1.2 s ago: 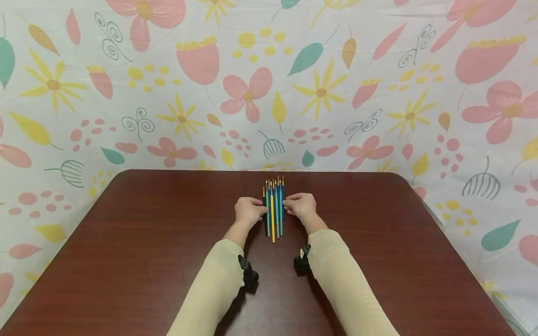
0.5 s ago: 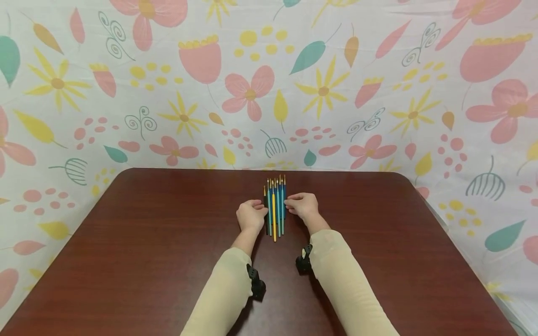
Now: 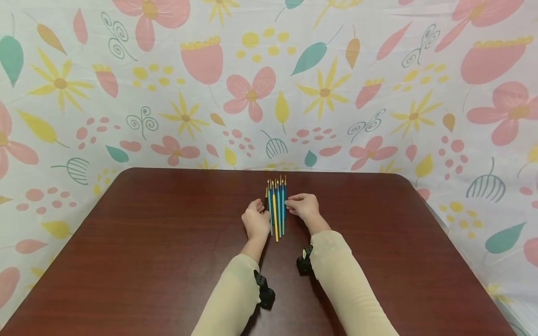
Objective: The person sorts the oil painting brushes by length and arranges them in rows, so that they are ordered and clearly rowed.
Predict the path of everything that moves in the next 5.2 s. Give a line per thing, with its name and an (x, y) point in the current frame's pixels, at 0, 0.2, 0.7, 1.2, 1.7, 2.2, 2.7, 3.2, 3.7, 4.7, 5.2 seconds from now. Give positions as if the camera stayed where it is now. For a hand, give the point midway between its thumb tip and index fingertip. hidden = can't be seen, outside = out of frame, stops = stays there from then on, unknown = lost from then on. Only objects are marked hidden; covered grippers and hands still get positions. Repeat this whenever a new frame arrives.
short black paintbrush: (267, 204) (266, 205) (265, 205) (256, 199) (240, 194) (223, 189) (208, 187) stops
left hand: (273, 204) (271, 205) (270, 203) (261, 197) (245, 192) (229, 187) (214, 184) (211, 183) (212, 184) (211, 182) (220, 181)

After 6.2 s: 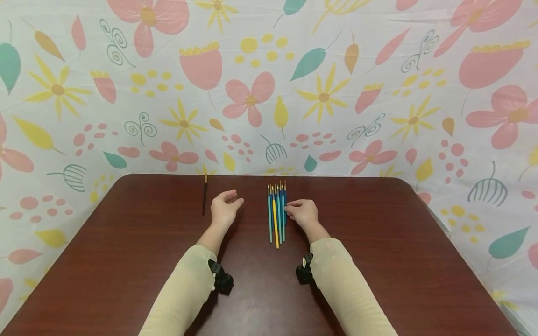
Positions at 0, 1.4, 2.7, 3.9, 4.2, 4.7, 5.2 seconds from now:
long green paintbrush: (270, 214) (270, 213) (265, 212) (248, 218) (241, 220) (230, 221) (218, 228)
left hand: (248, 195) (277, 203) (274, 200) (260, 203) (252, 202) (238, 203) (225, 205)

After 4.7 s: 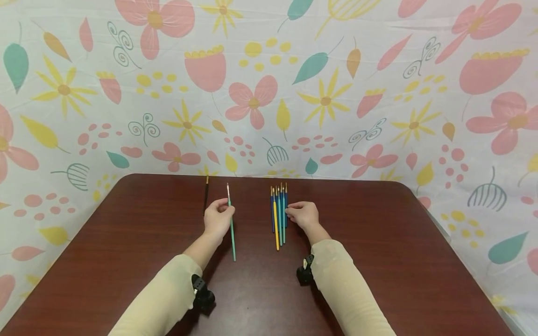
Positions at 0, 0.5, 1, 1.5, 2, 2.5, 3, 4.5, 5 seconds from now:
long green paintbrush: (231, 222) (220, 229) (209, 233) (197, 240) (213, 248) (230, 250) (224, 252) (196, 253) (198, 254)
left hand: (239, 204) (227, 206) (219, 209) (211, 216) (214, 221) (243, 218) (238, 220) (211, 220) (214, 216)

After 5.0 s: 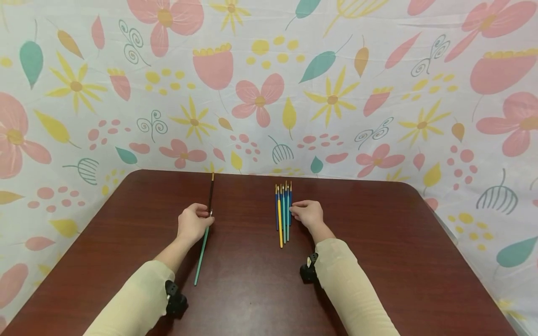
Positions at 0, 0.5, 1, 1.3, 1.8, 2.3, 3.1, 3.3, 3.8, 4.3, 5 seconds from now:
short dark blue paintbrush: (277, 208) (277, 208) (277, 208) (277, 208) (277, 208) (277, 208) (276, 206) (273, 202) (272, 201) (271, 202) (259, 198)
left hand: (219, 212) (235, 205) (253, 203) (259, 201) (273, 198) (282, 194) (283, 195) (282, 195) (281, 196) (280, 195) (268, 192)

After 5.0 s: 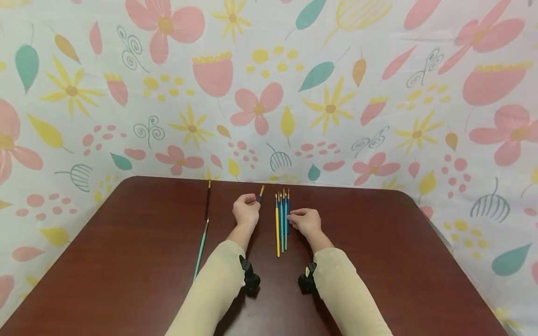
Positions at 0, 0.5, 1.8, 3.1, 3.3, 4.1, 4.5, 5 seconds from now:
short dark blue paintbrush: (256, 204) (243, 201) (211, 198) (203, 198) stops
left hand: (266, 199) (253, 195) (219, 192) (209, 191) (210, 190) (211, 191) (215, 185) (226, 184)

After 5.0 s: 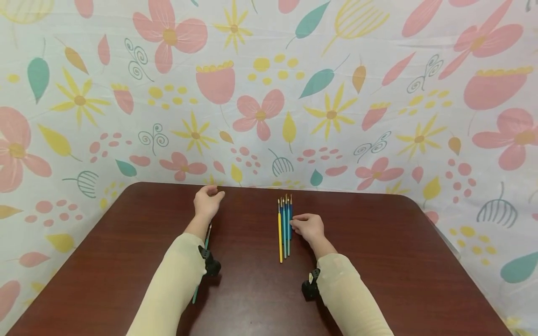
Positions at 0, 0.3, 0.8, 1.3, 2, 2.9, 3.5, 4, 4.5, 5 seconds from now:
long yellow paintbrush: (280, 231) (280, 231) (280, 231) (280, 231) (280, 231) (280, 230) (275, 231) (273, 230) (268, 230) (261, 229)
left hand: (228, 189) (238, 190) (250, 193) (264, 199) (281, 204) (288, 208) (288, 209) (286, 207) (280, 207) (273, 206)

